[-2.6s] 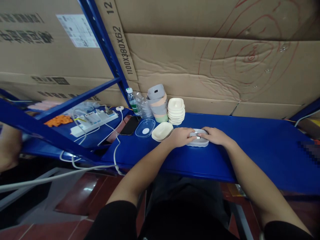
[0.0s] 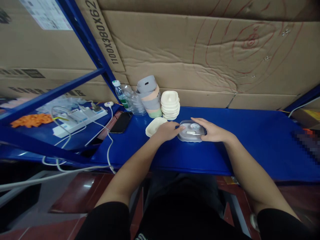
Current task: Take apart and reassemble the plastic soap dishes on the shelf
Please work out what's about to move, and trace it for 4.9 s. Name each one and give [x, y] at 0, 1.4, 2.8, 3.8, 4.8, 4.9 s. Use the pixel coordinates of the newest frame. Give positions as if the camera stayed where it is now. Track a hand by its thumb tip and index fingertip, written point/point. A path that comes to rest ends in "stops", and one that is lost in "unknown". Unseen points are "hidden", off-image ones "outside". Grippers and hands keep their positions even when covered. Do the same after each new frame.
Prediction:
gray slotted soap dish body: [191, 133] [190, 130] [192, 130] [224, 113] [261, 117] [261, 117]
clear plastic soap dish lid: [191, 129] [190, 126] [192, 127] [224, 111] [261, 114] [261, 114]
left hand: [184, 127]/[180, 132] [181, 133]/[182, 120] [182, 133]/[182, 120] [181, 127]/[178, 119] [176, 131]/[169, 130] [176, 130]/[169, 129]
right hand: [199, 138]/[190, 119] [191, 140]/[189, 117] [199, 126]/[196, 116] [220, 117]/[223, 109] [231, 111]/[234, 110] [223, 111]/[225, 109]

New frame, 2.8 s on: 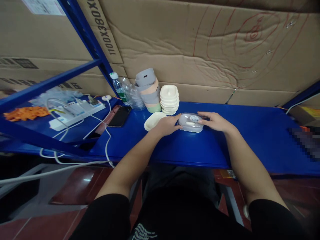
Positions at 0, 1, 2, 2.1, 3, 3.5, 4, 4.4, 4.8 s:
gray slotted soap dish body: [191, 124] [223, 108] [260, 112] stops
clear plastic soap dish lid: [191, 121] [223, 106] [260, 110] stops
cream soap dish tray: [154, 121] [154, 121] [153, 120] [152, 120] [181, 126] stops
left hand: [181, 127]/[181, 115] [179, 122]/[177, 113] [175, 125]/[168, 124] [174, 125]/[168, 124] [172, 108]/[171, 107] [131, 91]/[122, 75] [136, 91]/[132, 82] [136, 91]/[132, 84] [133, 91]/[128, 85]
right hand: [198, 121]/[195, 111] [219, 113]/[223, 105] [230, 107]/[233, 106] [222, 107]/[225, 105] [189, 133]/[185, 121] [190, 133]/[186, 121] stops

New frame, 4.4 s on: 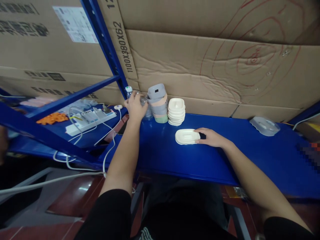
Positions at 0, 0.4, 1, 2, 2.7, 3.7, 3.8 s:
clear plastic soap dish lid: [141, 99] [140, 96] [138, 72] [203, 120] [208, 123] stops
gray slotted soap dish body: [157, 91] [157, 91] [157, 91] [157, 91] hidden [143, 76] [147, 80]
left hand: [147, 103]/[144, 96] [144, 103]/[140, 98] [142, 95]/[142, 98] [184, 125]/[183, 118] unknown
right hand: [196, 142]/[192, 132] [195, 142]/[193, 132] [196, 142]/[192, 131] [208, 122]/[213, 121] [203, 131]/[203, 128] [202, 128]/[203, 123] [203, 127]/[204, 120]

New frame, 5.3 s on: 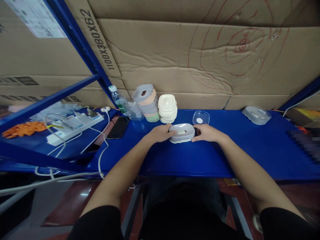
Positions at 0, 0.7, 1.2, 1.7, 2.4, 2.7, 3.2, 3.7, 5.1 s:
clear plastic soap dish lid: [201, 118] [201, 118] [201, 118] [201, 118] [202, 117] [202, 113] [186, 126] [181, 129] [181, 130]
left hand: [176, 131]/[172, 130] [177, 130]/[175, 128] [176, 131]/[174, 129] [174, 129]/[172, 132] [175, 130]/[177, 129] [176, 128]/[176, 118] [180, 138]/[180, 112] [177, 141]/[178, 120] [175, 140]/[177, 122]
right hand: [192, 141]/[192, 132] [194, 143]/[191, 128] [192, 142]/[189, 130] [190, 144]/[188, 134] [196, 128]/[195, 123] [205, 118]/[208, 118] [198, 121]/[197, 123] [187, 139]/[187, 118] [187, 141]/[183, 122]

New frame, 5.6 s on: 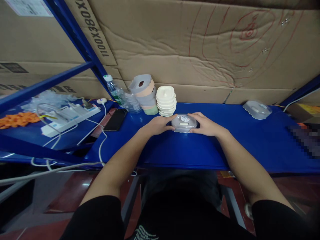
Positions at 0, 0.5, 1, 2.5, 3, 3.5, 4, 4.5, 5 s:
clear plastic soap dish lid: [184, 121] [219, 108] [234, 106] [252, 109] stops
gray slotted soap dish body: [184, 125] [219, 111] [234, 108] [252, 112] stops
cream soap dish tray: [166, 93] [166, 93] [166, 93] [166, 93] [165, 95] [163, 91] [185, 121] [178, 130] [178, 130]
left hand: [173, 128]/[176, 115] [174, 128]/[175, 117] [174, 129]/[175, 118] [174, 130]/[176, 120] [168, 109]/[165, 97] [165, 106]/[163, 102] [175, 131]/[177, 127] [140, 95]/[138, 92] [143, 94]/[140, 92]
right hand: [190, 132]/[186, 114] [218, 117]/[225, 106] [231, 110]/[234, 107] [222, 109]/[229, 105] [203, 119]/[204, 112] [203, 119]/[204, 112] [201, 115]/[199, 110] [193, 125]/[192, 116] [193, 124]/[192, 117]

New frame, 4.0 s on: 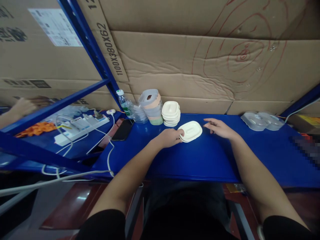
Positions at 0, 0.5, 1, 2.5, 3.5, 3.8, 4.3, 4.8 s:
cream soap dish tray: [190, 131] [184, 140] [184, 140] [184, 140] hidden hidden hidden hidden
gray slotted soap dish body: [149, 97] [148, 98] [147, 95] [187, 131] [187, 138] stops
left hand: [180, 141]/[182, 137] [149, 107]/[146, 105] [151, 107]/[148, 104] [178, 129]/[178, 127] [166, 117]/[165, 117] [139, 109]/[130, 99] [139, 110]/[136, 108] [140, 110]/[134, 109]
right hand: [204, 125]/[202, 121] [197, 135]/[195, 127] [197, 135]/[196, 127] [193, 128]/[201, 137] [192, 133]/[202, 142] [192, 136]/[202, 142] stops

